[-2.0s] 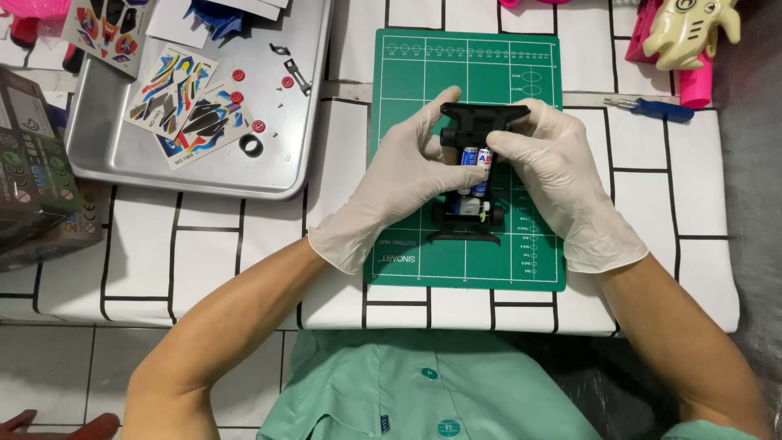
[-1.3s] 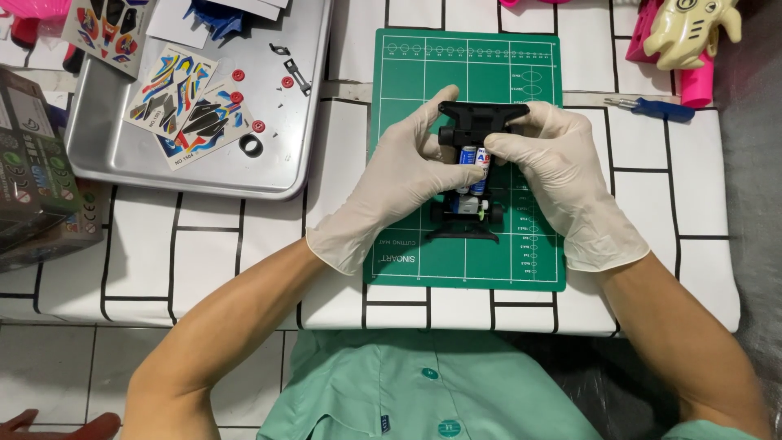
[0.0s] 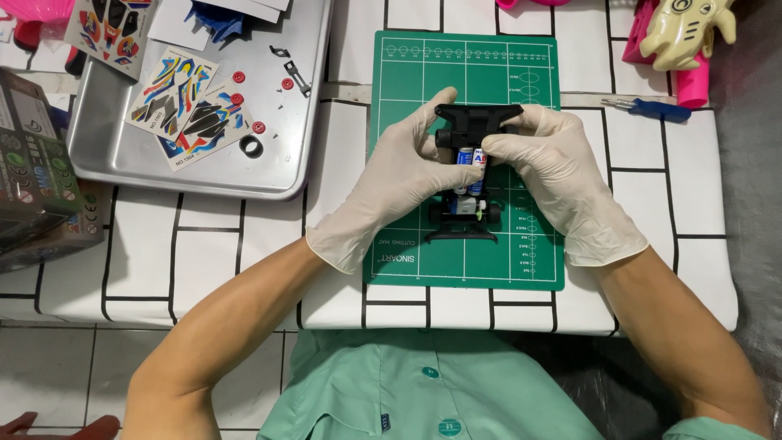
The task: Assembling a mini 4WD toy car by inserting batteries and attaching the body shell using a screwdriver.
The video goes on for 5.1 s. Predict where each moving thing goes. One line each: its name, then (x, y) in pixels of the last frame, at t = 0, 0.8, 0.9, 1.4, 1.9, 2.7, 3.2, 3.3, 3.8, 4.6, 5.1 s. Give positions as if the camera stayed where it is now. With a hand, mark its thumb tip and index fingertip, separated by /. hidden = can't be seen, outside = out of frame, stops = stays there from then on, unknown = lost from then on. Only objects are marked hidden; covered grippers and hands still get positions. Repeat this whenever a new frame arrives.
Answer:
blue AA battery: (463, 169) (466, 168) (467, 168) (457, 154) (461, 159) (450, 162) (451, 165) (450, 164) (455, 146) (453, 141) (402, 97)
blue AA battery: (478, 171) (481, 170) (482, 169) (471, 159) (475, 163) (463, 165) (463, 166) (464, 165) (467, 148) (467, 139) (417, 95)
left hand: (485, 180)/(456, 90) (486, 179)/(458, 94) (482, 180)/(457, 96) (469, 163)/(421, 64) (476, 171)/(452, 102) (457, 182)/(462, 124) (454, 182)/(472, 140) (452, 181)/(471, 128) (450, 138)/(471, 108) (460, 160)/(465, 94) (421, 98)/(418, 54)
right hand: (472, 146)/(484, 121) (477, 142)/(484, 123) (479, 143)/(487, 126) (498, 119)/(483, 109) (496, 129)/(502, 71) (461, 178)/(459, 152) (465, 164)/(465, 154) (468, 163)/(471, 157) (475, 139)/(455, 136) (469, 146)/(469, 123) (509, 117)/(507, 101)

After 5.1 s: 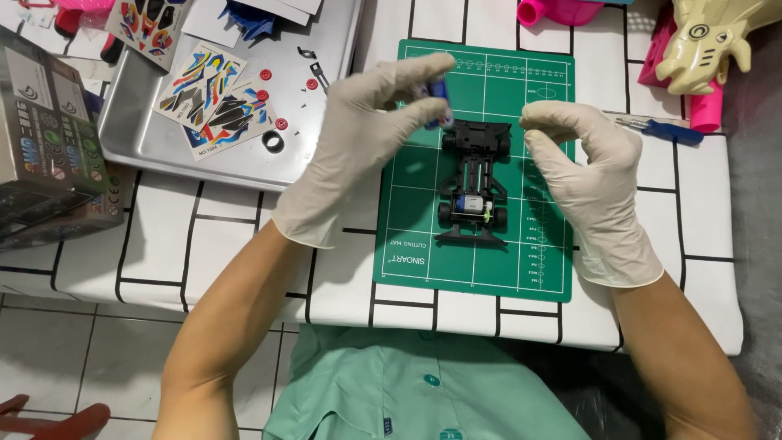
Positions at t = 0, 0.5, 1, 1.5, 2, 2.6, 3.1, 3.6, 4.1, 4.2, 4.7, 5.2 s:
black toy car chassis: (474, 183) (474, 183) (474, 183) (474, 183) (474, 183) (474, 183) (475, 181) (481, 175) (484, 171) (486, 171) (498, 180) (510, 185)
blue AA battery: (426, 103) (295, 129) (297, 161) stops
blue AA battery: (441, 101) (308, 129) (311, 161) stops
black rubber tire: (272, 142) hidden hidden hidden (266, 124) (308, 86) (441, 131) (453, 136) (458, 131) (460, 132) (473, 139) (481, 147)
left hand: (445, 104)/(445, 63) (309, 129)/(312, 111) (309, 140)/(309, 147) (301, 137)/(304, 135) (280, 147)/(273, 130) (322, 96)/(321, 75) (436, 138)/(438, 114) (447, 144)/(446, 119) (455, 142)/(452, 113) (454, 142)/(451, 114) (473, 154)/(471, 121) (486, 162)/(480, 130)
right hand: (528, 128)/(528, 113) (532, 127)/(529, 113) (532, 128)/(529, 118) (532, 127)/(529, 118) (531, 129)/(529, 116) (502, 161)/(510, 129) (495, 162)/(502, 133) (504, 155)/(507, 120) (509, 149)/(532, 119) (510, 149)/(534, 120) (484, 151)/(507, 115) (481, 155)/(515, 113)

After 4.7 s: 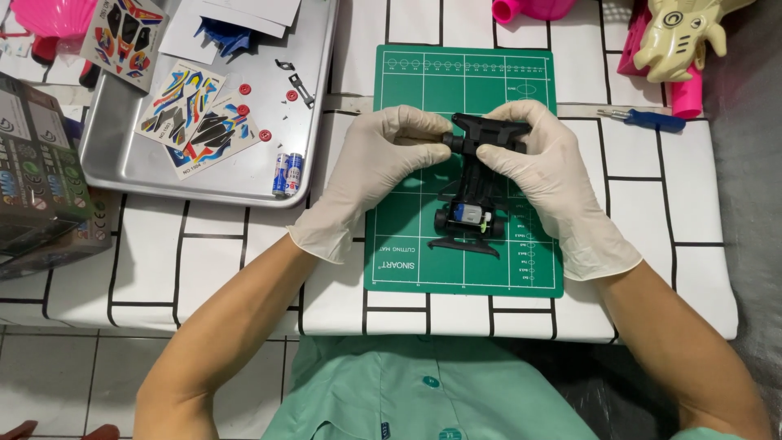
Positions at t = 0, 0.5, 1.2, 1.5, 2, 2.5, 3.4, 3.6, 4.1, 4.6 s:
black toy car chassis: (478, 183) (490, 188) (486, 191) (487, 191) (488, 195) (484, 188) (491, 195) (491, 188) (474, 177) (466, 175)
black rubber tire: (452, 143) (461, 151) (464, 154) (465, 154) (467, 159) (467, 148) (471, 160) (472, 150) (449, 140) (443, 136)
left hand: (454, 158)/(449, 124) (467, 165)/(459, 132) (469, 171)/(457, 136) (474, 170)/(461, 136) (476, 175)/(464, 140) (473, 166)/(462, 131) (471, 170)/(467, 142) (472, 162)/(469, 132) (454, 152)/(446, 129) (452, 140)/(433, 108)
right hand: (465, 154)/(485, 116) (462, 158)/(493, 114) (458, 162)/(486, 121) (462, 161)/(490, 122) (464, 167)/(487, 129) (466, 156)/(490, 115) (471, 167)/(495, 127) (472, 156)/(498, 115) (505, 133)/(509, 96) (494, 154)/(508, 108)

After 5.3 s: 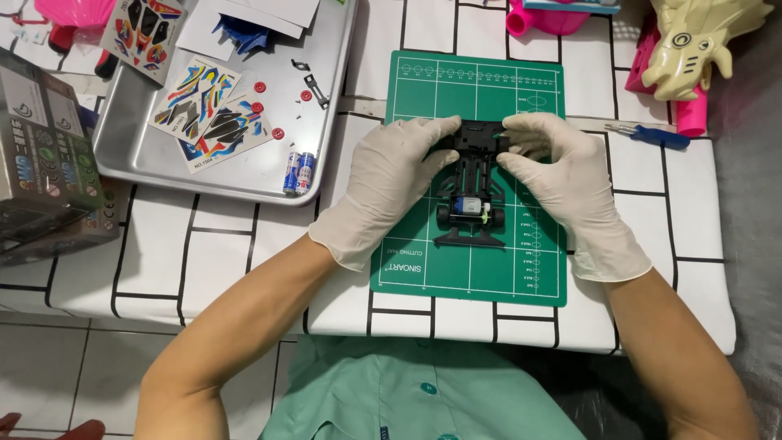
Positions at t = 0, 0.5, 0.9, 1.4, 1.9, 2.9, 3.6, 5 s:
black plastic battery clip: (316, 90) (316, 90) (316, 90) (318, 101) (415, 102) (478, 149) (471, 161) (477, 168)
left hand: (449, 156)/(460, 118) (405, 100)/(423, 81) (301, 66)/(300, 50) (304, 82)/(307, 76) (398, 89)/(402, 80) (457, 165)/(474, 128) (454, 180)/(472, 147) (452, 182)/(459, 171)
right hand: (494, 158)/(507, 118) (516, 146)/(522, 122) (541, 131)/(544, 112) (532, 133)/(529, 115) (520, 145)/(515, 123) (487, 167)/(484, 154) (480, 170)/(476, 163) (494, 171)/(484, 164)

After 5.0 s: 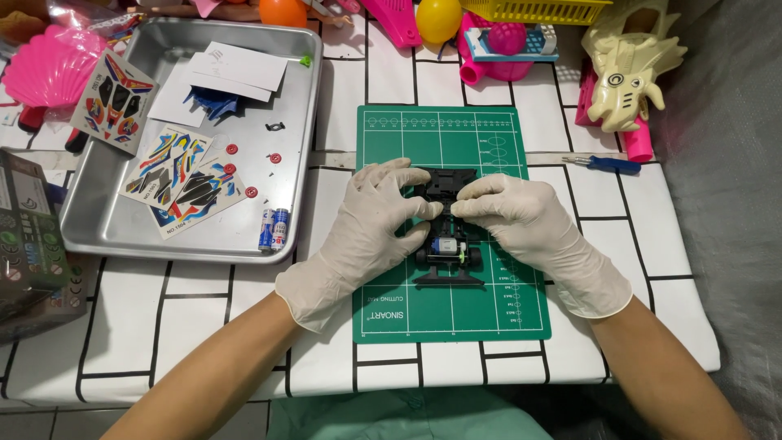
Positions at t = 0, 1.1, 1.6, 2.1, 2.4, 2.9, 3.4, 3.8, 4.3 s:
blue car body shell: (215, 103) (215, 103) (215, 103) (215, 103) (215, 103) (214, 97) (180, 73) (200, 56) (314, 69)
left hand: (426, 225)/(431, 214) (426, 224)/(441, 204) (404, 180)/(408, 156) (318, 127)/(316, 104) (284, 141)/(255, 119) (263, 132)/(231, 106) (160, 97)/(148, 67) (158, 76)/(155, 66) (284, 115)/(277, 73)
right hand: (464, 212)/(453, 207) (463, 211)/(457, 206) (484, 186)/(474, 171) (488, 184)/(478, 168) (489, 185)/(475, 172) (491, 183)/(476, 171) stops

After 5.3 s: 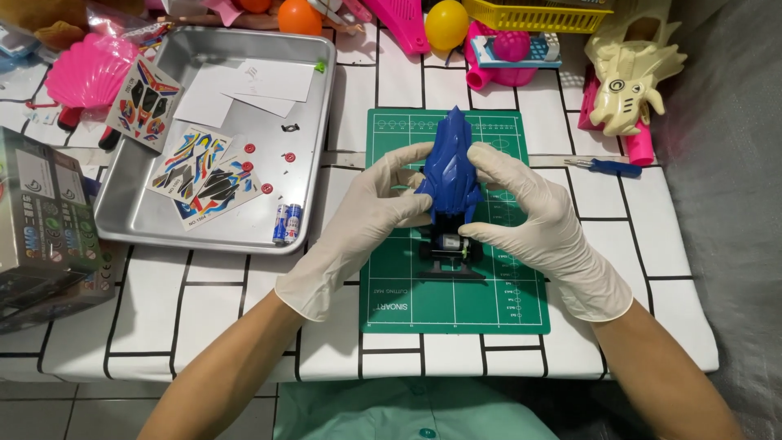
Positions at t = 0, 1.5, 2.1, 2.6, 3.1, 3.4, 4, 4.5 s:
blue car body shell: (451, 171) (455, 225) stops
left hand: (433, 205)/(431, 149) (441, 269)/(432, 167) (440, 271)/(431, 168) (437, 277)/(430, 168) (436, 273)/(433, 170) (437, 273)/(431, 168) (433, 231)/(425, 145) (268, 124)/(287, 86)
right hand: (451, 231)/(471, 147) (489, 266)/(465, 209) (480, 281)/(457, 215) (475, 282)/(456, 213) (473, 281)/(454, 212) (474, 281)/(454, 212) (481, 244)/(470, 199) (497, 202)/(490, 182)

